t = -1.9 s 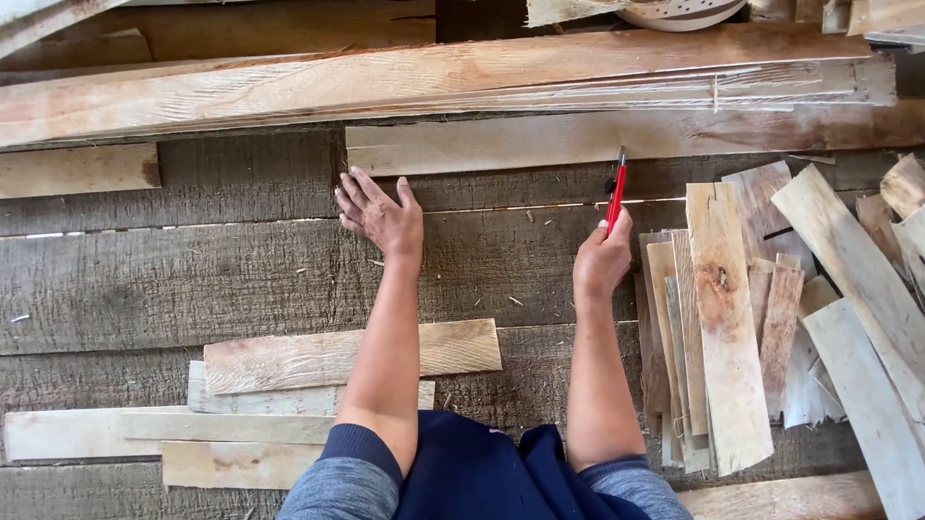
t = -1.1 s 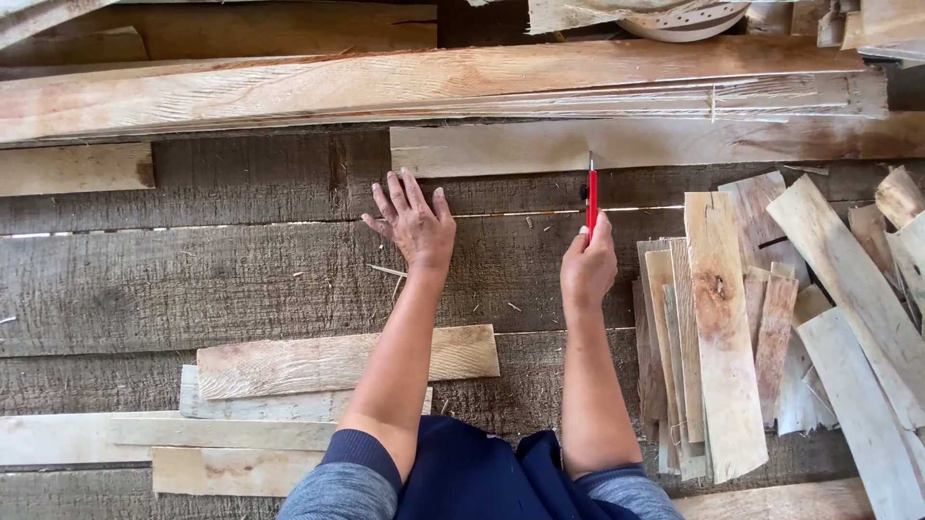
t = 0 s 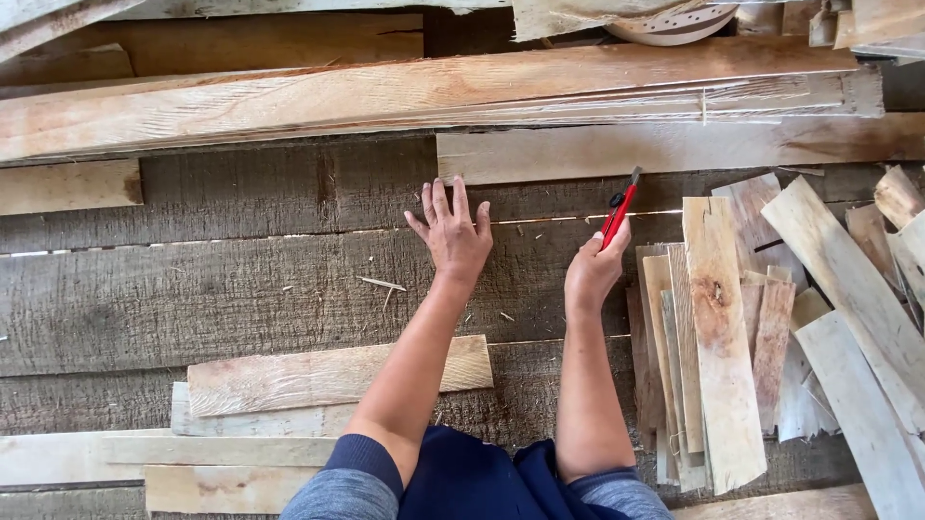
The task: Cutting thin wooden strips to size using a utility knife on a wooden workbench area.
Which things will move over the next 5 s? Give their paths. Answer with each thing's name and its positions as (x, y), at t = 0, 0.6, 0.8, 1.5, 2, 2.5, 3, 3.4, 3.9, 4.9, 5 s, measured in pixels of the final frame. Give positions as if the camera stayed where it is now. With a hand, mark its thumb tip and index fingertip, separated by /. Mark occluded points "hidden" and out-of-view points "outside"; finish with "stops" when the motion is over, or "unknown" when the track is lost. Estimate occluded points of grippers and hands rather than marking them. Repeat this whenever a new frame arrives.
red utility knife: (619, 212) (612, 205) (613, 207) (613, 208) (610, 213) (611, 221) (576, 263) (479, 361) (364, 397) (348, 304) (371, 277)
short tan wood strip with wavy grain: (340, 376) (340, 376) (340, 376) (340, 376) (340, 376) (340, 376) (340, 376) (340, 376) (337, 377) (303, 304) (305, 291)
left hand: (487, 206)/(458, 181) (488, 213)/(458, 182) (490, 217)/(458, 182) (492, 221)/(458, 185) (497, 233)/(460, 185) (501, 231)/(459, 188) (475, 263)/(449, 215) (391, 391)/(382, 357) (362, 463)/(355, 426) (291, 333)/(306, 320) (284, 309)/(298, 305)
right hand: (602, 236)/(624, 215) (596, 233)/(618, 209) (596, 232)/(617, 208) (602, 241)/(619, 216) (597, 242)/(615, 217) (592, 250)/(613, 226) (560, 291)/(575, 268) (446, 366)/(460, 379) (397, 422)/(367, 365) (368, 332)/(352, 307) (389, 308)/(380, 286)

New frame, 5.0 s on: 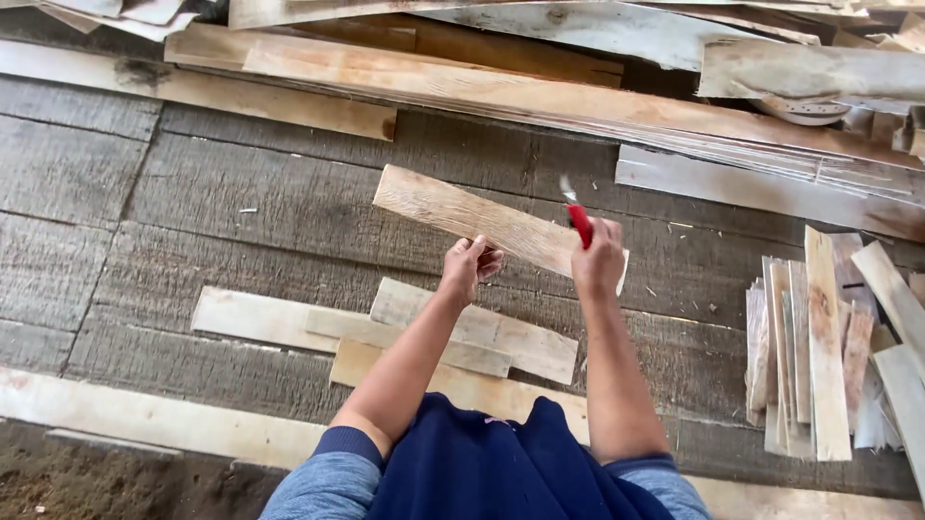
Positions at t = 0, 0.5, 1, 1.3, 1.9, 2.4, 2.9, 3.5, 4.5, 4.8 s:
red utility knife: (578, 218) (623, 225) (633, 225) (611, 205) (538, 224) (521, 215) (522, 191) (577, 215) (581, 209) (581, 204)
short tan wood strip with wavy grain: (499, 228) (499, 194) (491, 183) (500, 184) (483, 210) (485, 212) (494, 181) (489, 161) (495, 150) (496, 146)
left hand: (481, 237)/(484, 240) (480, 203)/(485, 206) (469, 189)/(475, 189) (479, 174)/(487, 175) (467, 233)/(462, 203) (457, 232)/(457, 212) (463, 211)/(457, 185) (462, 193)/(445, 172) (464, 181)/(452, 159) (465, 176)/(453, 155)
right hand: (584, 245)/(584, 226) (601, 230)/(614, 221) (614, 228)/(618, 223) (605, 199)/(610, 195) (528, 241)/(544, 218) (519, 240)/(530, 203) (524, 209)/(543, 174) (566, 234)/(579, 221) (572, 228)/(582, 216) (573, 222)/(582, 212)

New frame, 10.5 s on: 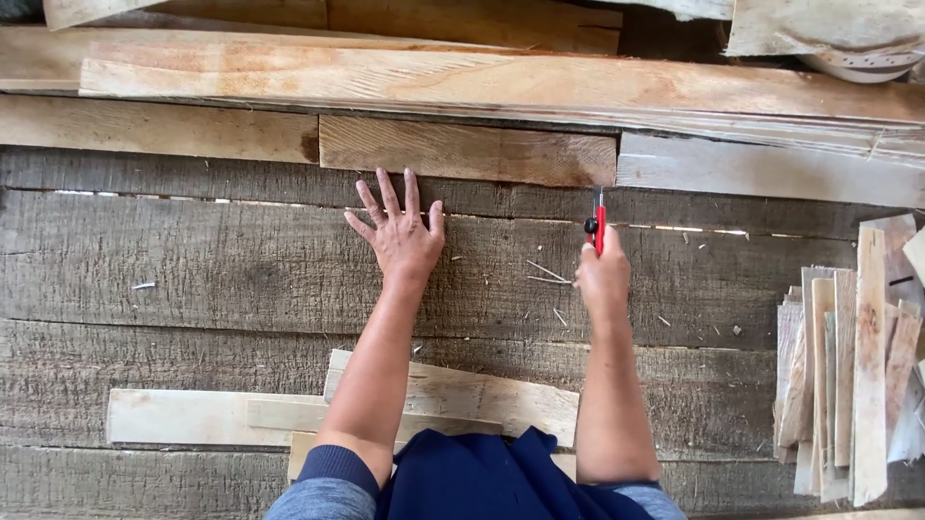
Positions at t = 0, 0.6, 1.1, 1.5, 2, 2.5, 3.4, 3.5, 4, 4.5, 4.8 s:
red utility knife: (600, 227) (632, 179) (626, 177) (629, 176) (614, 200) (604, 197) (641, 207) (640, 207) (631, 207) (603, 198) (606, 201)
left hand: (439, 204)/(409, 173) (576, 201)/(588, 172) (581, 188)/(590, 166) (585, 182)/(592, 162) (450, 202)/(418, 167) (448, 196)/(416, 168) (469, 197)/(456, 163) stops
right hand: (588, 250)/(596, 233) (622, 204)/(642, 172) (622, 206)/(634, 175) (622, 206)/(634, 176) (607, 222)/(623, 189) (598, 227)/(611, 192) (633, 230)/(650, 199) (634, 231)/(650, 200) (624, 230)/(641, 197) (598, 229)/(610, 196) (600, 226)/(613, 193)

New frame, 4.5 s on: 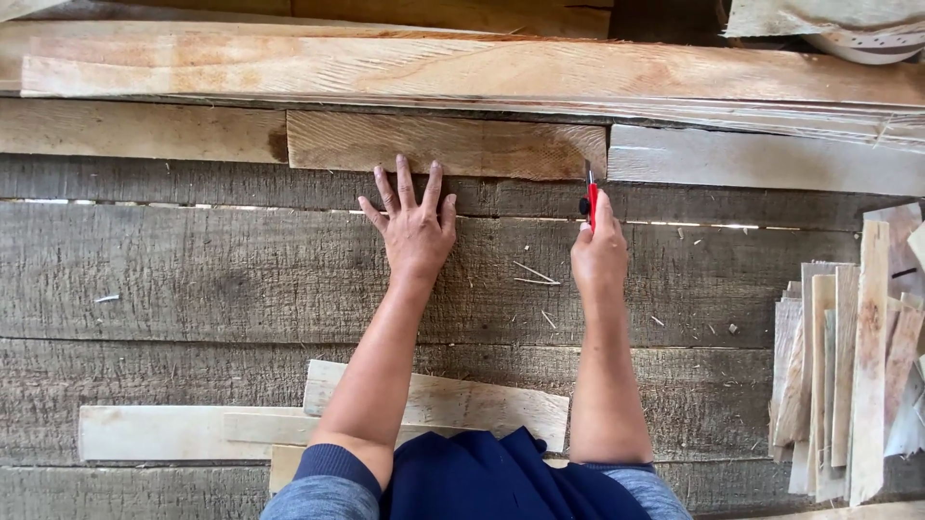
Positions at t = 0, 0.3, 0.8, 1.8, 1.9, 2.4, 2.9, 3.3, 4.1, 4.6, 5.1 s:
red utility knife: (593, 198) (595, 201) (619, 166) (631, 286) (611, 316) (511, 412) (463, 466) (465, 453) (502, 409) (554, 439) (522, 514)
short grayish wood strip: (437, 403) (437, 403) (437, 403) (437, 403) (437, 403) (437, 403) (437, 403) (437, 403) (435, 389) (418, 395) (423, 443)
narrow beige wood strip: (354, 433) (354, 433) (354, 433) (354, 433) (354, 433) (354, 433) (354, 433) (351, 452) (415, 401) stops
left hand: (453, 200)/(438, 167) (453, 199)/(438, 166) (454, 199)/(439, 167) (439, 279)/(432, 246) (437, 322)/(432, 291) (382, 428)/(380, 415) (401, 483)/(395, 467) (400, 495)/(395, 475) (402, 494)/(402, 454) (440, 495)/(419, 448) (415, 477)/(419, 457)
right hand: (588, 231)/(600, 195) (590, 227)/(603, 192) (614, 198)/(626, 166) (595, 297)/(605, 304) (584, 320)/(586, 325) (506, 442)/(514, 411) (472, 502)/(479, 467) (464, 476)/(474, 447) (503, 446)/(510, 398) (532, 457)/(538, 452) outside

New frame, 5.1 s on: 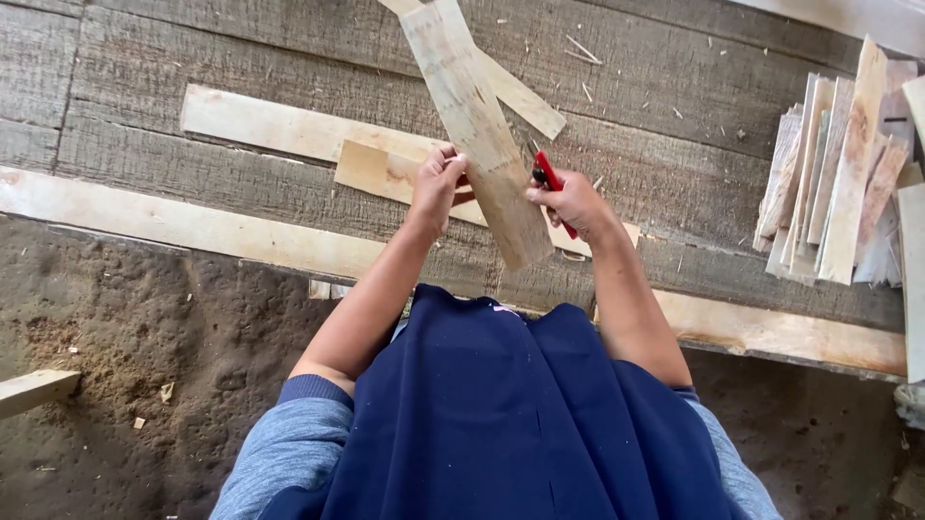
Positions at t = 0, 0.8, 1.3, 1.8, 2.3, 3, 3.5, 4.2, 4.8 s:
red utility knife: (549, 178) (529, 184) (520, 174) (528, 213) (517, 227) (527, 278) (523, 283) (622, 299) (617, 300)
short grayish wood strip: (474, 130) (417, 143) (463, 187) (501, 248) (494, 259) stops
yellowish wood strip with a knot: (486, 204) (489, 205) (542, 124) stops
left hand: (463, 156)/(466, 149) (423, 177)/(412, 167) (484, 223)/(472, 213) (493, 267)/(490, 251) (477, 288)/(480, 241) (479, 286)/(476, 236) (480, 288)/(476, 236) (586, 306)/(591, 256) (584, 301)/(591, 256)
right hand: (528, 198)/(534, 191) (540, 214)/(537, 195) (509, 205)/(511, 192) (524, 241)/(519, 227) (523, 245)/(523, 233) (530, 299)/(532, 284) (522, 303)/(529, 286) (616, 318)/(629, 286) (613, 323)/(623, 290)

